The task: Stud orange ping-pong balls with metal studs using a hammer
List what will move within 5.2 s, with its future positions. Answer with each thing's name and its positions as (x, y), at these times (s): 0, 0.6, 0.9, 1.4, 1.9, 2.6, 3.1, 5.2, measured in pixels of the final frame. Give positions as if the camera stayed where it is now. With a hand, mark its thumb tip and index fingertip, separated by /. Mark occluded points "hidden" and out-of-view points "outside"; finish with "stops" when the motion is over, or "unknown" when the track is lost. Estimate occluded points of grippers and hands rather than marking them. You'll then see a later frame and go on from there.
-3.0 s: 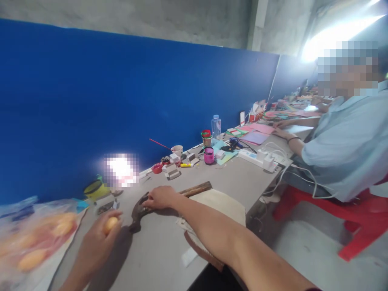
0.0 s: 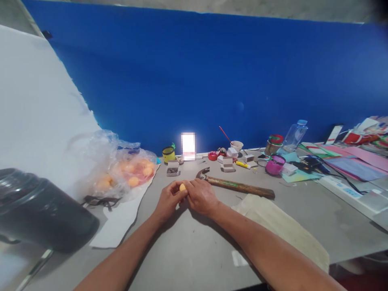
orange ping-pong ball: (183, 188) (184, 189) (178, 190) (176, 194) (174, 193) (178, 190) hidden (171, 185)
left hand: (189, 190)/(188, 189) (187, 186)/(186, 195) (181, 195)/(181, 187) (179, 196)/(177, 183) (177, 194)/(171, 181) (178, 193)/(179, 187) (178, 193)/(177, 191) (172, 185)/(172, 179)
right hand: (186, 193)/(185, 188) (187, 198)/(183, 186) (187, 198)/(185, 194) (186, 199)/(184, 196) (186, 201)/(185, 198) stops

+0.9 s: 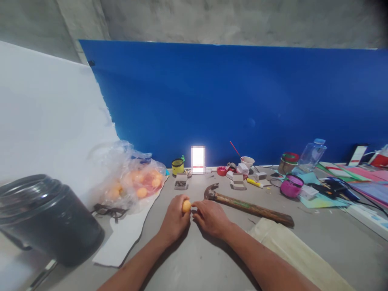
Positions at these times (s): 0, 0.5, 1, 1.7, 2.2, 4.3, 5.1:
orange ping-pong ball: (187, 206) (184, 209) (182, 208) (186, 205) hidden (179, 199) (188, 197)
left hand: (189, 211)/(190, 202) (187, 212)/(185, 197) (185, 209)/(180, 195) (186, 209)/(187, 201) (185, 208)/(184, 206) (180, 200)/(181, 193) (189, 200)/(190, 190)

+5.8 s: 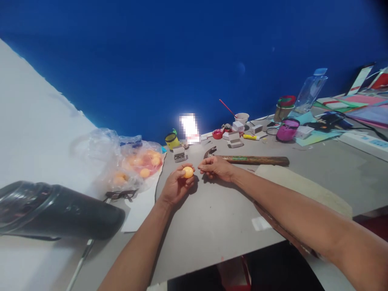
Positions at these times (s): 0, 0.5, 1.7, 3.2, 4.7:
orange ping-pong ball: (188, 172) (191, 171) (196, 175) (190, 170) (185, 169)
small metal stud: (198, 168) (197, 167) (200, 172) (191, 166) (185, 167)
left hand: (187, 173)/(190, 166) (196, 173)/(193, 165) (203, 180)/(199, 172) (196, 174)/(191, 166) (190, 169)/(188, 163)
right hand: (196, 169)/(199, 169) (198, 169)/(199, 167) (198, 175)/(201, 174) (209, 155)/(212, 148) (212, 160)/(215, 158)

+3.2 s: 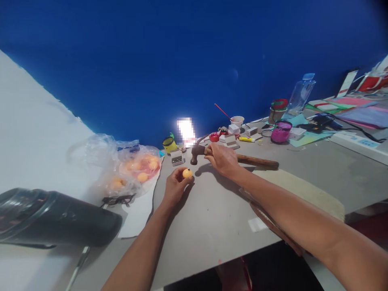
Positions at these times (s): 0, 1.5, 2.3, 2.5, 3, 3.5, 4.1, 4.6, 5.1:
orange ping-pong ball: (187, 174) (183, 172) (119, 172) hidden hidden hidden hidden hidden hidden
left hand: (194, 177)/(188, 170) (187, 172)/(185, 167) (126, 166)/(127, 164) (116, 174)/(110, 170) (133, 180)/(129, 176) unknown
right hand: (206, 158)/(209, 151) (209, 163)/(212, 160) (200, 168)/(202, 170) stops

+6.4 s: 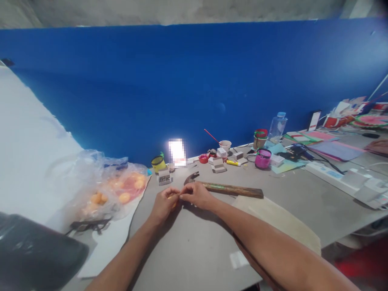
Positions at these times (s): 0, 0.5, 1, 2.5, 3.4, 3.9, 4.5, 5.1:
orange ping-pong ball: (176, 201) (173, 207) (174, 204) (180, 195) (180, 196) (179, 196) (179, 197) (176, 193)
left hand: (182, 195)/(180, 196) (182, 195)/(181, 200) (175, 187)/(184, 191) (185, 198)/(183, 188) (186, 201)/(184, 190) (186, 201)/(184, 190) (187, 201)/(183, 192) (183, 198)/(179, 187)
right hand: (181, 197)/(180, 198) (183, 197)/(184, 197) (188, 191)/(185, 191) (182, 193)/(185, 191) (181, 196)/(185, 194) (181, 196)/(185, 194) (181, 196)/(184, 194) (195, 189)/(198, 182)

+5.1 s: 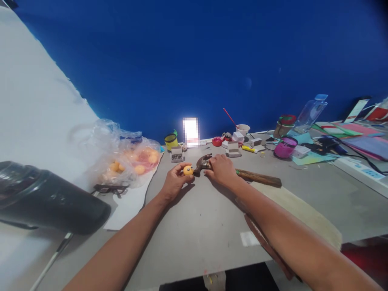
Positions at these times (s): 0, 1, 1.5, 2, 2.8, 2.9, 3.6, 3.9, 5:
claw hammer with wooden handle: (238, 173) (231, 160) (231, 163) (237, 163) (238, 174) stops
left hand: (195, 176)/(191, 165) (192, 174)/(190, 166) (192, 175)/(191, 167) (193, 174)/(190, 166) (195, 177)/(196, 171) (195, 177)/(196, 173) (193, 174)/(192, 172) (193, 174)/(193, 171) (195, 178)/(196, 172)
right hand: (206, 169)/(209, 164) (207, 157)/(209, 153) (204, 159)/(205, 156) (209, 157)/(209, 153) (208, 165)/(208, 162) (207, 164)/(207, 163) (174, 158)/(173, 157) unknown

